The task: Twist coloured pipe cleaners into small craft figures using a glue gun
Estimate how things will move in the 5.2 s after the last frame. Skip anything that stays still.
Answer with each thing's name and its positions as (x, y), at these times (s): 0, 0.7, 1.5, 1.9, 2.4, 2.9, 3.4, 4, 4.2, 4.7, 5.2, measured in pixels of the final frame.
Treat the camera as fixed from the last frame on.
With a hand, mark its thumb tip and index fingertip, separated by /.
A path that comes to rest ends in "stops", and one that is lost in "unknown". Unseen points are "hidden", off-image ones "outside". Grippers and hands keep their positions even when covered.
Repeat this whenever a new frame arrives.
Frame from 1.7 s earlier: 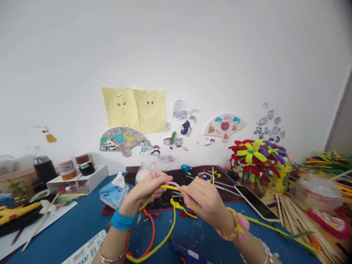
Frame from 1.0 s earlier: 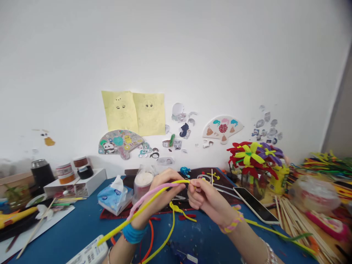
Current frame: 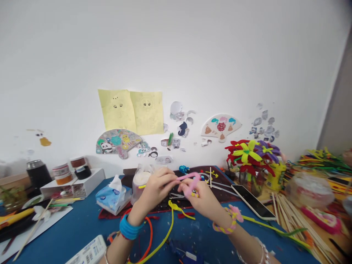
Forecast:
pink and yellow twisted pipe cleaners: (184, 181) (175, 180) (176, 187) (165, 192) (174, 191) (177, 178) (178, 173) (178, 176) (180, 175) (178, 172) (187, 183)
left hand: (177, 181)/(180, 184) (176, 176)/(173, 186) (176, 183)/(171, 196) (164, 191)/(158, 199) (172, 183)/(166, 197) (174, 175)/(172, 182) (180, 176)/(182, 179) (180, 173)/(181, 174) (182, 176)/(182, 176) (179, 175)/(181, 178) (187, 184)/(190, 188)
right hand: (181, 187)/(179, 193) (179, 193)/(177, 191) (176, 194)/(177, 205) (172, 203)/(170, 204) (190, 182)/(189, 181) (193, 170)/(189, 164) (192, 173)/(192, 167) (183, 180)/(182, 188) (184, 180)/(178, 182) (189, 186)/(177, 180) (183, 189)/(180, 194)

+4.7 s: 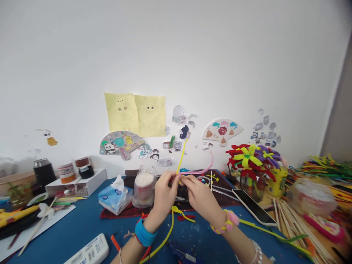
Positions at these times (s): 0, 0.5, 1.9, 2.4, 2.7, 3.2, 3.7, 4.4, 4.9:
pink and yellow twisted pipe cleaners: (179, 174) (188, 184) (185, 190) (183, 193) (184, 195) (186, 197) (185, 195) (185, 192) (192, 182)
left hand: (180, 176)/(182, 179) (188, 186)/(190, 189) (188, 191)/(186, 191) (186, 193)/(180, 190) (184, 197)/(185, 199) (187, 208)/(191, 202) (188, 201)/(185, 202) (185, 196)/(185, 194) (189, 189)/(187, 188)
right hand: (190, 188)/(178, 181) (184, 190)/(181, 195) (181, 196)/(185, 203) (183, 199)/(185, 206) (176, 204)/(186, 209) (179, 207)/(188, 210) (179, 201)/(187, 206) (179, 197)/(185, 201) (186, 188)/(181, 176)

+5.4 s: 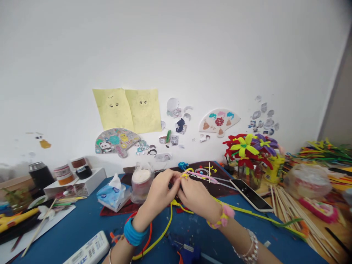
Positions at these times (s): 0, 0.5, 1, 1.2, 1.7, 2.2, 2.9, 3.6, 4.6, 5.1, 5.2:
pink and yellow twisted pipe cleaners: (184, 175) (182, 179) (182, 180) (182, 181) (182, 193) (182, 195) (188, 195) (178, 192) (176, 172) (175, 176) (174, 174)
left hand: (178, 179)/(179, 180) (183, 191)/(187, 174) (182, 192)/(189, 180) (176, 187)/(188, 183) (176, 192)/(184, 189) (182, 195)/(179, 203) (183, 197)/(187, 193) (177, 194)/(177, 194) (167, 179)/(167, 187) (166, 179)/(168, 186) (164, 177)/(167, 182)
right hand: (180, 186)/(178, 183) (182, 191)/(172, 189) (179, 192)/(178, 191) (174, 193)/(179, 195) (179, 197)/(188, 205) (180, 198)/(188, 201) (187, 208)/(200, 207) (175, 196)/(180, 197) (190, 179)/(184, 177) (201, 201)/(196, 194) unknown

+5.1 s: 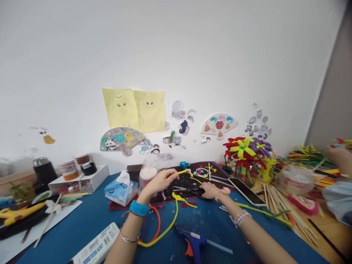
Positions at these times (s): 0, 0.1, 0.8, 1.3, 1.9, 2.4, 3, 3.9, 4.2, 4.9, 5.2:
pink and yellow twisted pipe cleaners: (186, 172) (185, 170) (175, 163) (184, 177) (188, 180) (187, 180) (189, 178) (188, 181) stops
left hand: (179, 174)/(179, 180) (177, 172)/(178, 177) (171, 167)/(173, 169) (182, 179)/(182, 183) (185, 182)/(185, 186) (184, 181)/(184, 186) (188, 178)/(190, 182) (188, 182)/(186, 186) (188, 185)/(189, 189) (187, 185)/(187, 188) (185, 184)/(184, 188)

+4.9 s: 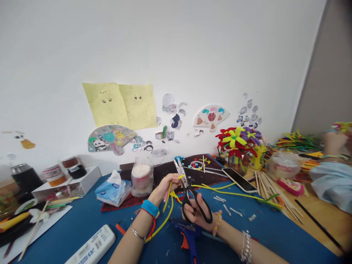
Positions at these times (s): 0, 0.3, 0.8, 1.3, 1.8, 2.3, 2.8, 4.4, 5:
pink and yellow twisted pipe cleaners: (180, 177) (180, 176) (178, 171) (173, 166) (168, 162) (167, 161) (171, 161) (174, 171) (171, 174)
black-handled scissors: (188, 191) (187, 190) (187, 187) (192, 195) stops
pink and yellow pipe cleaner lengths: hidden hidden (165, 168) (162, 183) (159, 200) stops
left hand: (178, 179)/(179, 182) (177, 179)/(175, 183) (175, 172)/(176, 175) (174, 173)/(170, 173) (167, 164)/(166, 165) (163, 158)/(160, 157) (169, 162)/(167, 160) (174, 168)/(175, 169) (172, 176)/(174, 175)
right hand: (200, 192)/(192, 212) (205, 193)/(185, 212) (191, 205)/(180, 197) (197, 194)/(198, 187) (170, 165)/(169, 164) (172, 159)/(170, 160) (175, 160)/(174, 158) (176, 166)/(173, 167) (173, 170)/(167, 171)

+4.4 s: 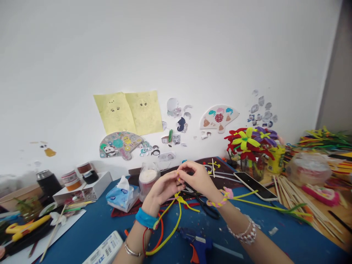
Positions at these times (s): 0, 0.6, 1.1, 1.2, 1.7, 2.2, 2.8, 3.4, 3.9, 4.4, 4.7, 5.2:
pink and yellow twisted pipe cleaners: (179, 178) (176, 182) (177, 176) (177, 176) (178, 178) (181, 176) (180, 176) (178, 174) (179, 174) (178, 170) (177, 173) (176, 173)
left hand: (179, 174)/(181, 175) (176, 183)/(179, 182) (179, 179)/(175, 182) (177, 177)/(175, 182) (178, 177)/(179, 183) (176, 176)/(178, 178) (177, 175)/(178, 175) (177, 176)/(177, 176) (177, 176)/(178, 174) (174, 171)/(174, 165) (177, 173)/(177, 171) (178, 176)/(179, 174)
right hand: (181, 172)/(178, 174) (177, 177)/(172, 178) (181, 175)/(173, 176) (181, 174)/(173, 175) (184, 178)/(177, 176) (183, 175)/(186, 172) (184, 175)/(181, 175) (181, 175)/(175, 176) (184, 173)/(176, 174) (183, 170)/(175, 168) stops

